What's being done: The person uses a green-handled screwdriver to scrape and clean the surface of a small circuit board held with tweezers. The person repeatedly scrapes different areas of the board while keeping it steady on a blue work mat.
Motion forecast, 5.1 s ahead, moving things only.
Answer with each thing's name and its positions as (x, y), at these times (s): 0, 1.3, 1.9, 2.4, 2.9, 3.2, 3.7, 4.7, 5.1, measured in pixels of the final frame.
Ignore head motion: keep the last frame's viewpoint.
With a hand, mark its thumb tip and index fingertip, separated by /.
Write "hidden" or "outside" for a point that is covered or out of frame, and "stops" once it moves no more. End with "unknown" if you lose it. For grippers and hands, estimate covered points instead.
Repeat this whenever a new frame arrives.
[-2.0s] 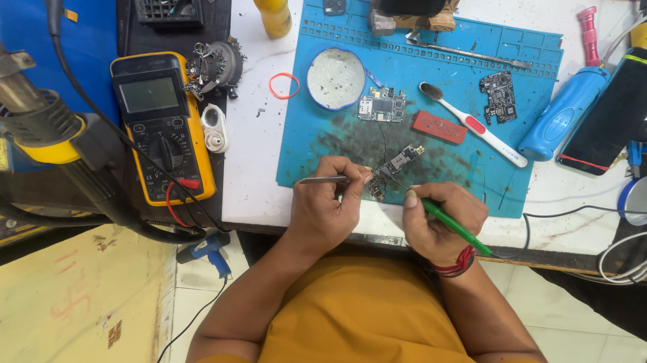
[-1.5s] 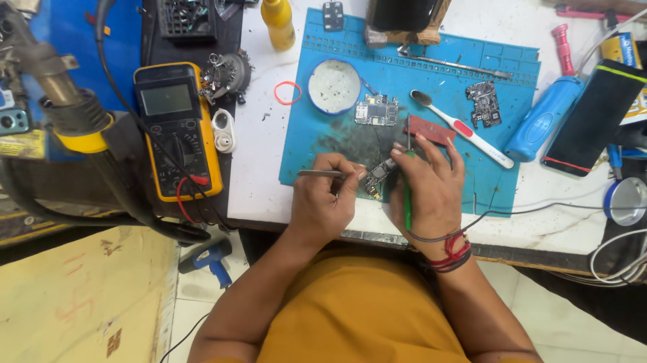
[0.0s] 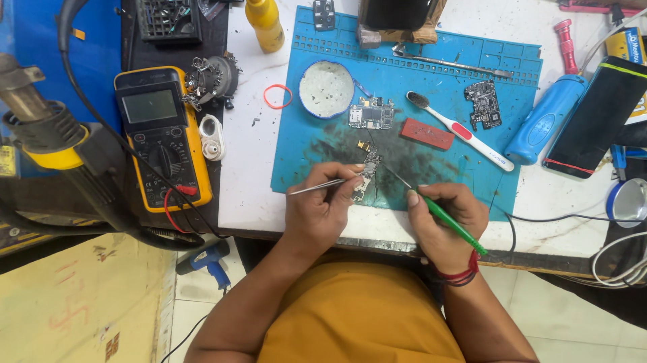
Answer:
green-handled screwdriver-like tool: (437, 210) (433, 211) (431, 211) (432, 210) (431, 210) (430, 210) (425, 217) stops
right hand: (414, 195)/(424, 190) (409, 196)/(418, 194) (408, 194)/(417, 192) (409, 193)/(418, 191) (409, 193)/(418, 191) (409, 193)/(419, 190) (406, 201)/(413, 198) stops

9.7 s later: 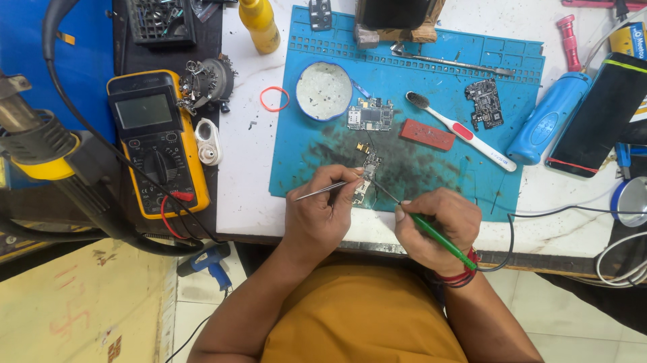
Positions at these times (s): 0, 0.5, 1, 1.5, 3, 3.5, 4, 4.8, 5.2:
green-handled screwdriver-like tool: (425, 226) (425, 226) (424, 225) (424, 223) (386, 194) (434, 219) (426, 237) stops
metal tweezers: (329, 188) (329, 188) (329, 187) (328, 188) (283, 183) (319, 190) (328, 191) stops
small narrow circuit board: (366, 175) (366, 176) (366, 175) (365, 175) (354, 188) (374, 182) stops
left hand: (358, 181)/(349, 176) (357, 182)/(349, 177) (357, 181)/(349, 176) (357, 181)/(349, 176) (308, 181)/(293, 172) (352, 186)/(345, 181) (360, 185)/(352, 179) stops
right hand: (402, 208)/(411, 207) (402, 207)/(411, 205) (402, 208)/(410, 205) (401, 208)/(409, 206) (371, 187)/(363, 173) (416, 205)/(429, 183) (403, 214)/(417, 217) stops

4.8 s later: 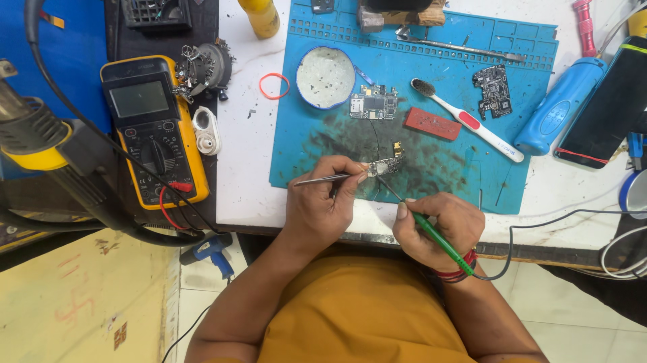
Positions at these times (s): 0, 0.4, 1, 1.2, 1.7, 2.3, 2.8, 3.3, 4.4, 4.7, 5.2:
green-handled screwdriver-like tool: (426, 227) (425, 226) (426, 227) (425, 227) (425, 227) (422, 227) (423, 228) (427, 227) (433, 228) (431, 227) (441, 225)
right hand: (402, 203)/(417, 207) (402, 203)/(417, 207) (401, 204)/(416, 207) (402, 205)/(416, 207) (401, 203)/(416, 206) (400, 206)/(413, 207) (400, 206)/(414, 207) (404, 205)/(420, 208) (411, 204)/(424, 210) (409, 203)/(422, 210) (418, 193)/(421, 185)

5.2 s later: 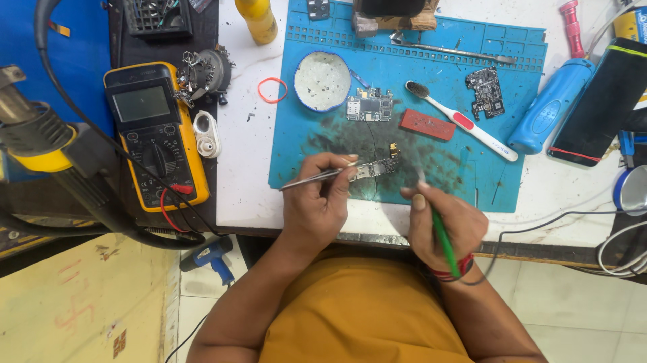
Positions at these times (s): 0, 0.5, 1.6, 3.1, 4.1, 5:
green-handled screwdriver-like tool: (439, 224) (426, 195) (436, 217) stops
metal tweezers: (319, 176) (317, 177) (335, 185) stops
left hand: (352, 170)/(342, 164) (350, 171)/(342, 167) (367, 177)/(364, 167) stops
right hand: (415, 192)/(419, 185) (411, 191)/(420, 163) (410, 194)/(424, 199) (407, 194)/(420, 197) stops

